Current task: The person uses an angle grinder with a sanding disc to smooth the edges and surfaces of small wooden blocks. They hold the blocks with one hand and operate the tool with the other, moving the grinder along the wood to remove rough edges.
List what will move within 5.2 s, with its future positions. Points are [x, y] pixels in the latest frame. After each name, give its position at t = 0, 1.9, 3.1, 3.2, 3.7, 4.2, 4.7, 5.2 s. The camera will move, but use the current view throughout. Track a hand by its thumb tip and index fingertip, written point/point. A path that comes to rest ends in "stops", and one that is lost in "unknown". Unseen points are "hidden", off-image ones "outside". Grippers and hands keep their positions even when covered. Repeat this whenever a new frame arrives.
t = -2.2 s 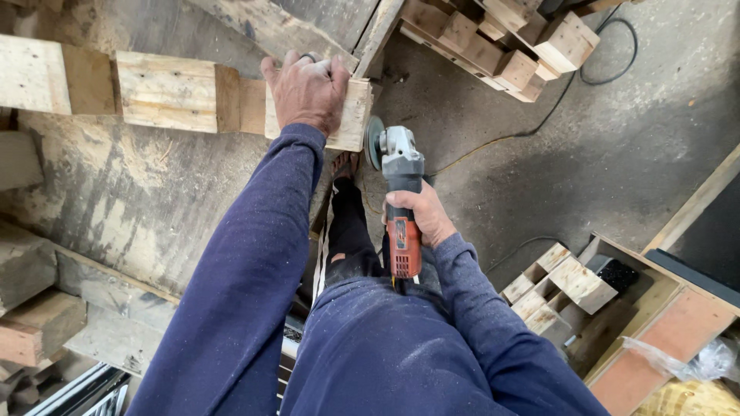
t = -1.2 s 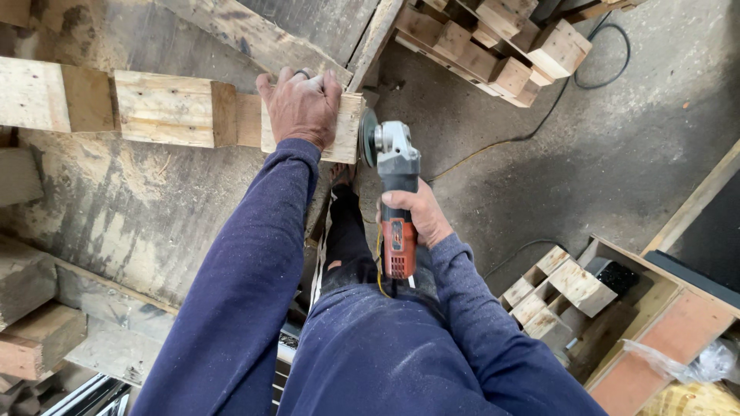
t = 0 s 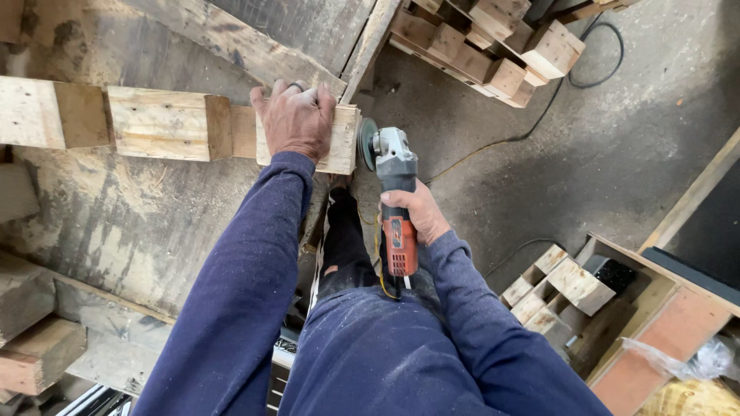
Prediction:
orange and grey angle grinder: [398, 196] [405, 205] [397, 210] [399, 218] [397, 207] [405, 204] [405, 197] [403, 206]
wooden plank with three blocks: [164, 124] hidden [165, 128] [166, 126] [178, 122] [188, 127] stops
right hand: [387, 197]/[388, 188] [396, 210]/[396, 195] [389, 212]/[385, 207] [389, 216]/[384, 210] [390, 207]/[384, 204] [399, 203]/[394, 193] [400, 199]/[392, 192] [397, 207]/[390, 197]

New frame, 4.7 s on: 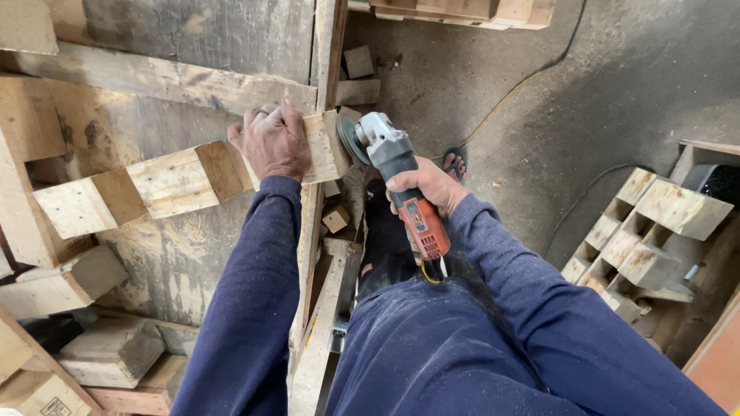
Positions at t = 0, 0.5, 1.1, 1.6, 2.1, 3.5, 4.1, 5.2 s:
orange and grey angle grinder: [402, 185] [405, 194] [401, 198] [397, 193] [398, 207] [407, 218] [400, 178] [399, 177]
right hand: [395, 189]/[391, 183] [396, 197]/[391, 188] [389, 203]/[387, 185] [384, 203]/[384, 182] [387, 217]/[389, 198] [395, 221]/[394, 205] [393, 189]/[391, 178] [387, 179]/[386, 166]

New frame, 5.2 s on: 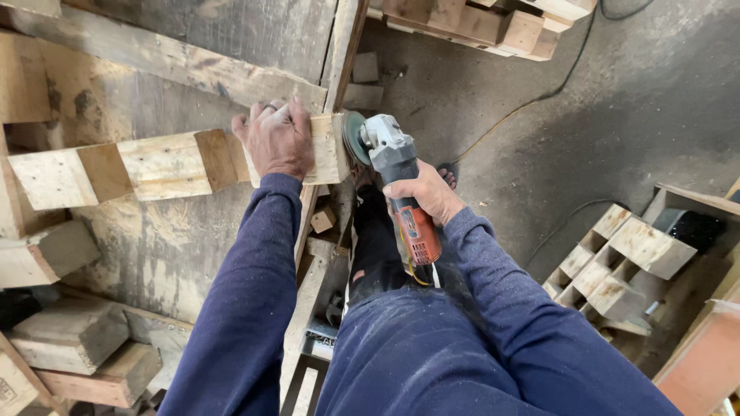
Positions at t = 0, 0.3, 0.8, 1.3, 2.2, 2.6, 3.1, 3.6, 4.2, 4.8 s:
orange and grey angle grinder: [401, 187] [401, 189] [399, 202] [398, 197] [404, 196] [403, 220] [429, 218] [405, 202] [401, 219] [427, 226]
wooden plank with three blocks: [171, 165] [174, 165] [172, 166] [170, 171] [170, 165] [168, 168] [165, 164] [149, 176] [149, 176] [165, 171]
left hand: [298, 94]/[301, 118] [297, 97]/[302, 121] [296, 93]/[302, 118] [297, 99]/[302, 122] [297, 100]/[301, 130] [296, 99]/[301, 124] [287, 97]/[280, 94] [368, 299]/[355, 252] [355, 299]/[351, 254] [198, 204]/[170, 127]
right hand: [389, 188]/[388, 175] [388, 195]/[389, 180] [385, 206]/[385, 189] [391, 200]/[391, 189] [396, 204]/[394, 198] [392, 221]/[392, 213] [421, 224]/[416, 209] [410, 193]/[400, 181] [412, 203]/[400, 198] [431, 218]/[416, 214]

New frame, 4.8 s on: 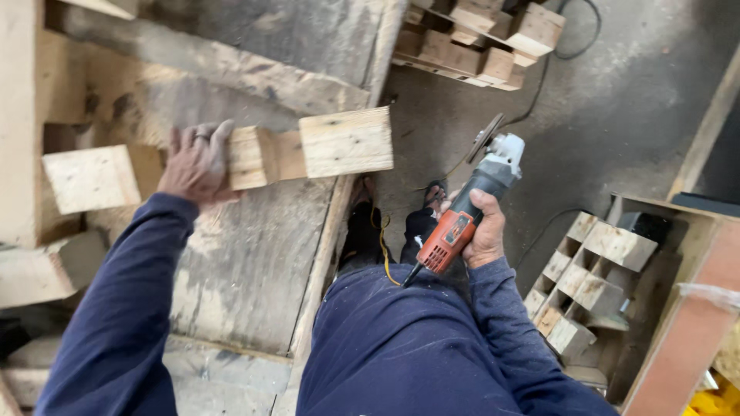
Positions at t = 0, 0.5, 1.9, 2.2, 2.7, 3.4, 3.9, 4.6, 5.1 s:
orange and grey angle grinder: [472, 202] [561, 181] [585, 76] [582, 70] [606, 40] [682, 32] [565, 65] [362, 134] [365, 102]
wooden plank with three blocks: [220, 162] [402, 127] outside stops
left hand: [241, 199]/[224, 122] [398, 173]/[388, 90] outside outside [550, 33]/[532, 36] [709, 95]/[665, 92] [631, 124]/[596, 117] [145, 94]/[155, 97] outside
right hand: [478, 192]/[458, 194] [571, 169]/[550, 167] [590, 68]/[568, 76] [586, 62]/[566, 71] [610, 29]/[587, 39] [690, 31]/[660, 35] [579, 100]/[544, 98] [357, 156]/[352, 149] [366, 130]/[367, 119]

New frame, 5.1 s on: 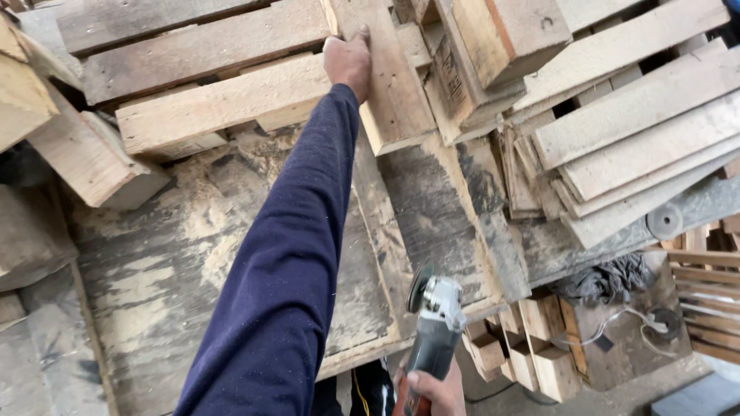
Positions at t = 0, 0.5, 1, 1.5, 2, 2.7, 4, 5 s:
orange and grey angle grinder: [431, 347] [479, 336] [463, 328] [413, 347] [357, 353] [319, 337] [409, 328] [346, 342]
wooden plank with three blocks: [370, 40] [377, 82] [223, 241] [191, 316] [166, 276] [204, 279] [225, 272] [221, 275]
left hand: [364, 23]/[353, 42] [364, 86]/[368, 98] [281, 280]/[287, 271] [256, 277]/[257, 279] [206, 315]/[133, 267] [210, 310]/[162, 274] [323, 214]/[294, 163] outside/[354, 398]
right hand: [416, 370]/[417, 349] [465, 357]/[461, 336] [455, 351]/[444, 332] [409, 383]/[400, 353] [350, 386]/[349, 358] [298, 362]/[308, 341] [393, 357]/[399, 334] [352, 367]/[346, 344]

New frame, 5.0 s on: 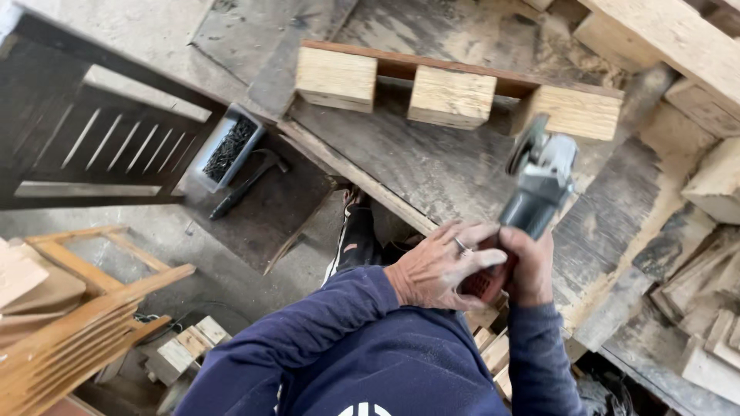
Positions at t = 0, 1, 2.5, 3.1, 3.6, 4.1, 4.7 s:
orange and grey angle grinder: [523, 214] [363, 132] [314, 108] [318, 86] [325, 91] [342, 87] [395, 97]
left hand: [475, 300]/[481, 250] [347, 157]/[347, 143] [323, 96]/[335, 97] [331, 81]/[341, 86] [339, 77]/[349, 80] [353, 84]/[363, 89] [405, 83]/[414, 86]
right hand: [510, 231]/[506, 218] [340, 161]/[373, 136] [298, 134]/[334, 89] [296, 110]/[333, 68] [301, 107]/[340, 65] [326, 117]/[359, 79] [381, 123]/[412, 77]

